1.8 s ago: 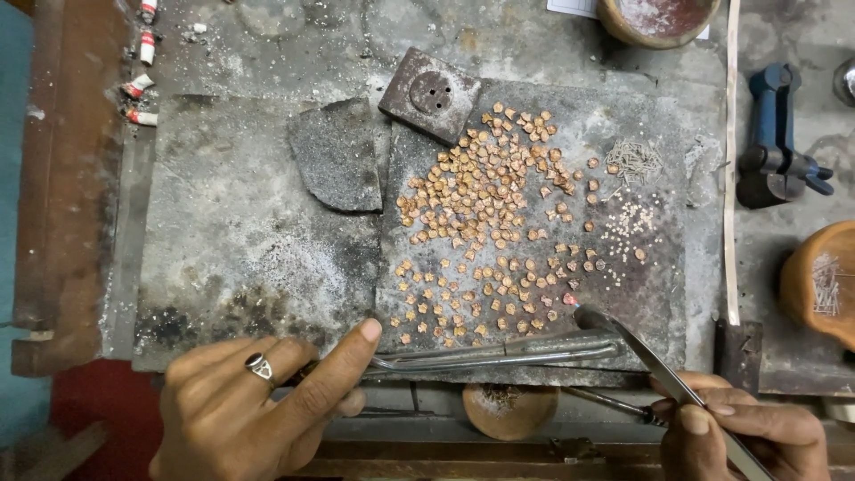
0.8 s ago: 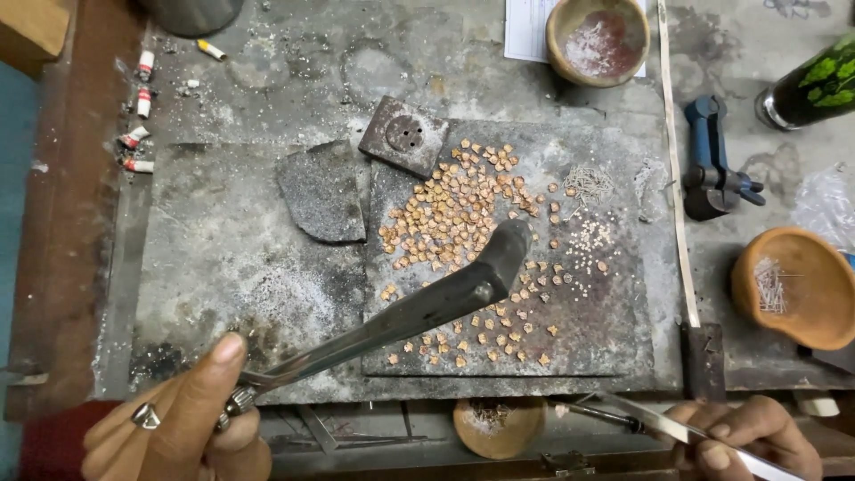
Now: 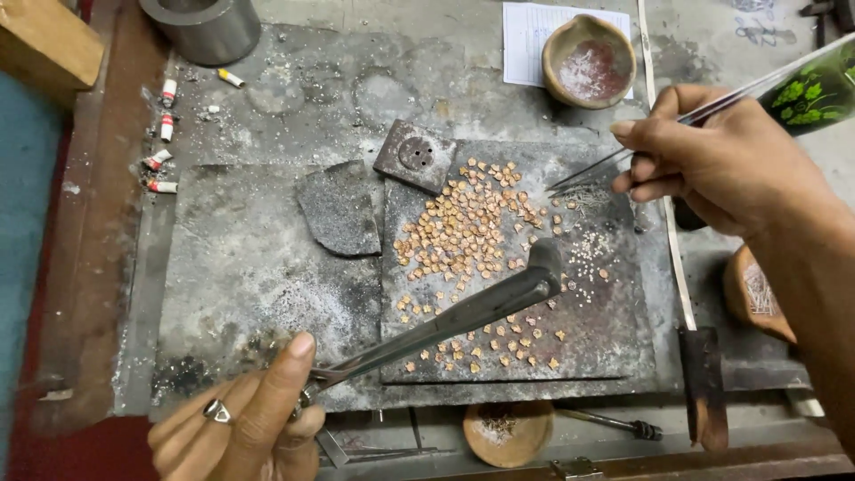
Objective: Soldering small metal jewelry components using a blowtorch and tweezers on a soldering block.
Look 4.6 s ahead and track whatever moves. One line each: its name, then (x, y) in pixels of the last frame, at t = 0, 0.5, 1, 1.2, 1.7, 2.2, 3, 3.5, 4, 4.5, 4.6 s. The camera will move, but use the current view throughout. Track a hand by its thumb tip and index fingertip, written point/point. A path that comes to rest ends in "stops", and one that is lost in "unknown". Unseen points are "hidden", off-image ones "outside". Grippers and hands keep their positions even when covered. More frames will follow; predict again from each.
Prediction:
metal blowtorch: (448, 322) (474, 329) (526, 357) (525, 355) (528, 353) (529, 353) (498, 341) (480, 393) (499, 393) (506, 388) (506, 387)
steel tweezers: (695, 118) (744, 278) (730, 370) (728, 369) (726, 370) (729, 373) (721, 374) (700, 394) (705, 393) stops
thin silver wire pin: hidden hidden (596, 302) (595, 302) (594, 300) (594, 301) hidden hidden (580, 328) stops
left hand: (313, 383)/(299, 344) (347, 396)/(339, 337) (412, 384)/(418, 348) (416, 387)/(421, 347) (422, 391)/(423, 347) (423, 396)/(424, 350) (376, 378)/(374, 346) (328, 404)/(348, 372) (376, 409)/(378, 378) (393, 417)/(392, 373) (395, 417)/(394, 372)
right hand: (620, 130)/(648, 140) (719, 262)/(742, 277) (701, 340)/(714, 359) (700, 341)/(713, 359) (695, 341)/(711, 356) (694, 341)/(711, 358) (695, 353)/(713, 362) (674, 372)/(695, 387) (681, 372)/(699, 388) (681, 369)/(701, 382) (681, 370)/(697, 380)

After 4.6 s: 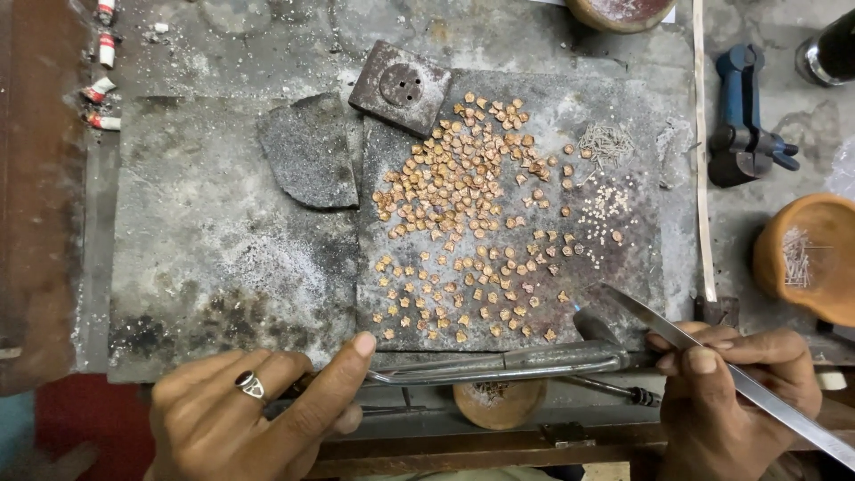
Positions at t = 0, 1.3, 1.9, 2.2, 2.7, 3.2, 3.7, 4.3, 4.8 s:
metal blowtorch: (494, 365) (493, 355) (491, 354) (471, 338) (369, 272) (403, 277) (404, 280) (425, 285) (497, 344)
steel tweezers: (728, 371) (725, 365) (723, 365) (727, 367) (750, 389) (740, 125) (736, 64) (789, 258) (756, 214)
small copper flower piece: (564, 295) (564, 295) (564, 295) (564, 295) (577, 360) (565, 149) hidden hidden hidden
left hand: (365, 393)/(364, 344) (367, 378)/(369, 336) (369, 375)/(367, 336) (317, 390)/(312, 329) (204, 370)/(165, 323) (241, 360)/(214, 315) (243, 386)/(224, 314) (235, 348)/(238, 309) (354, 372)/(357, 328)
right hand: (700, 347)/(716, 358) (699, 343)/(716, 352) (695, 344)/(712, 353) (692, 343)/(712, 351) (727, 384)/(740, 382) (698, 96)/(726, 113) (648, 68)/(704, 81) (806, 234)/(835, 261) (702, 210)/(741, 228)

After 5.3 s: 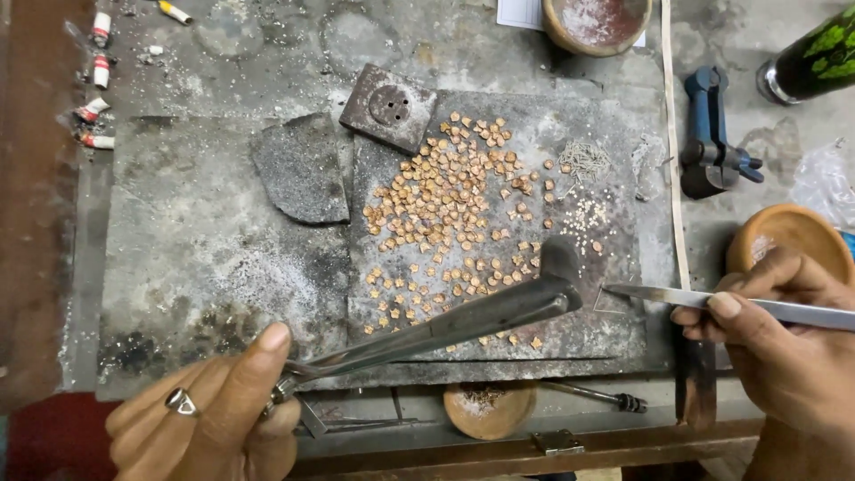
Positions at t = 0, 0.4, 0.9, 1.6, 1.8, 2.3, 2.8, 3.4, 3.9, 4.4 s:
metal blowtorch: (448, 327) (442, 324) (445, 327) (467, 341) (473, 346) (477, 342) (481, 342) (485, 344) (484, 343) (466, 338)
steel tweezers: (732, 306) (718, 344) (714, 344) (735, 282) (734, 212) (714, 344) (706, 348) (704, 346) (707, 349) (704, 358)
thin silver wire pin: (598, 297) (598, 297) (598, 297) (598, 297) (599, 299) (578, 293) (568, 288) (565, 287) (566, 288) (582, 298)
left hand: (283, 392)/(275, 336) (282, 398)/(274, 332) (283, 398)/(275, 334) (313, 403)/(313, 339) (321, 368)/(331, 338) (343, 390)/(352, 333) (360, 386)/(364, 332) (354, 377)/(365, 332) (358, 386)/(366, 333) (319, 378)/(323, 338)
right hand: (721, 301)/(741, 303) (673, 334)/(696, 324) (661, 328)/(682, 319) (720, 266)/(735, 283) (663, 226)/(699, 239) (697, 326)/(709, 337) (682, 326)/(699, 335) (677, 324)/(693, 334) (680, 325)/(692, 334) (694, 339)/(702, 350)

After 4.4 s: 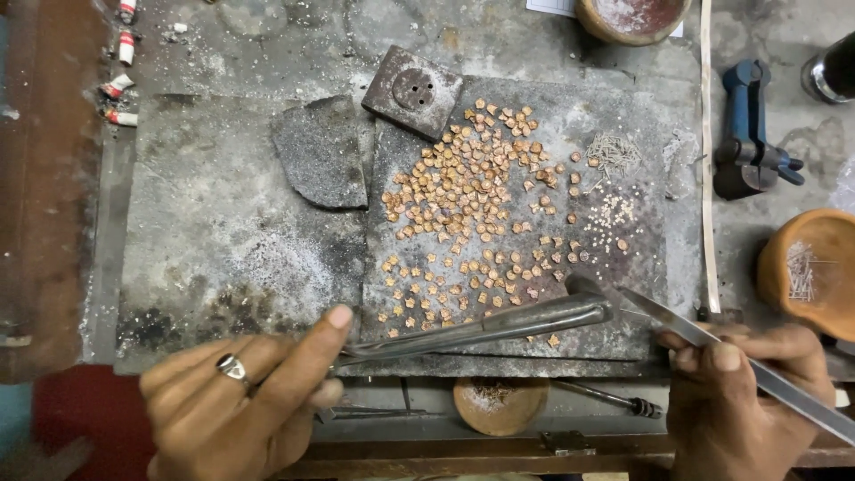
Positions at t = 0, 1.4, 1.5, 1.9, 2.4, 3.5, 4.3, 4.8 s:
metal blowtorch: (488, 329) (466, 364) (465, 362) (467, 362) (469, 363) (414, 332) (495, 350) (513, 357)
steel tweezers: (737, 363) (652, 417) (651, 417) (648, 415) (646, 414) (658, 422) (753, 380) (749, 394)
left hand: (336, 362)/(342, 322) (320, 379)/(328, 345) (321, 377)/(328, 345) (320, 375)/(330, 343) (322, 377)/(333, 345) (209, 366)/(198, 319) (348, 378)/(351, 335) (376, 390)/(377, 335)
right hand: (728, 343)/(735, 354) (642, 422)/(667, 418) (640, 423)/(665, 416) (638, 422)/(668, 416) (636, 423)/(665, 414) (662, 461)/(686, 432) (729, 386)/(746, 387) (709, 378)/(725, 368)

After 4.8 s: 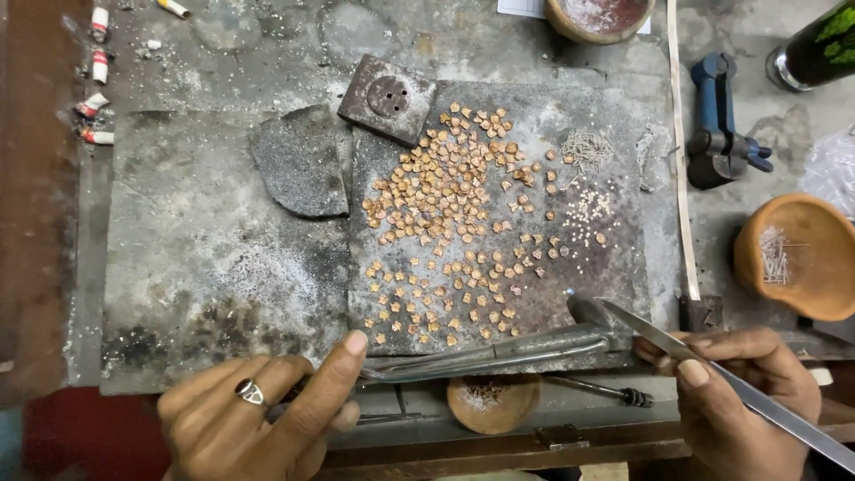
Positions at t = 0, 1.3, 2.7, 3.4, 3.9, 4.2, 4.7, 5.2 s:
metal blowtorch: (492, 357) (505, 359) (428, 341) (441, 351) (450, 364) (455, 363) (470, 354) (475, 352)
steel tweezers: (728, 381) (720, 381) (712, 355) (714, 320) (727, 275) (725, 253) (656, 411) (654, 408)
left hand: (358, 397)/(358, 343) (379, 389)/(375, 344) (251, 394)/(240, 342) (266, 397)/(249, 350) (277, 387)/(288, 349) (290, 391)/(300, 349) (331, 373)/(334, 339) (346, 372)/(342, 338)
right hand: (690, 367)/(704, 356) (676, 357)/(690, 352) (693, 346)/(704, 341) (661, 310)/(671, 303) (695, 274)/(699, 278) (681, 266)/(696, 270) (634, 392)/(637, 379) (632, 401)/(636, 380)

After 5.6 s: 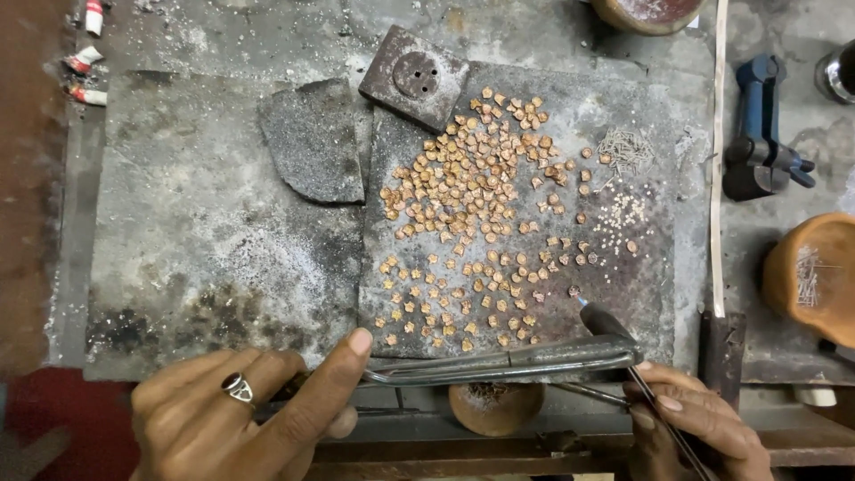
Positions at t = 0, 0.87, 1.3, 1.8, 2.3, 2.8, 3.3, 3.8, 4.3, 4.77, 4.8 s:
metal blowtorch: (505, 363) (511, 360) (511, 361) (488, 357) (433, 311) (441, 320) (480, 327) (514, 362) stops
steel tweezers: (668, 426) (671, 427) (671, 426) (671, 426) (730, 418) (741, 115) (788, 248) (757, 377) (749, 373) stops
small copper flower piece: (573, 291) (573, 291) (573, 291) (573, 291) (571, 227) (569, 164) hidden hidden hidden hidden hidden
left hand: (366, 375)/(358, 346) (368, 369)/(366, 342) (367, 363)/(366, 343) (288, 409)/(286, 334) (210, 358)/(191, 321) (250, 410)/(245, 335) (305, 383)/(313, 326) (362, 391)/(375, 341) (369, 400)/(379, 340) (371, 387)/(379, 339) (370, 390)/(380, 339)
right hand: (648, 412)/(656, 394) (650, 404)/(657, 396) (649, 402)/(655, 395) (648, 402)/(656, 394) (715, 434)/(714, 395) (680, 101)/(707, 117) (756, 235)/(774, 238) (714, 350)/(732, 357) stops

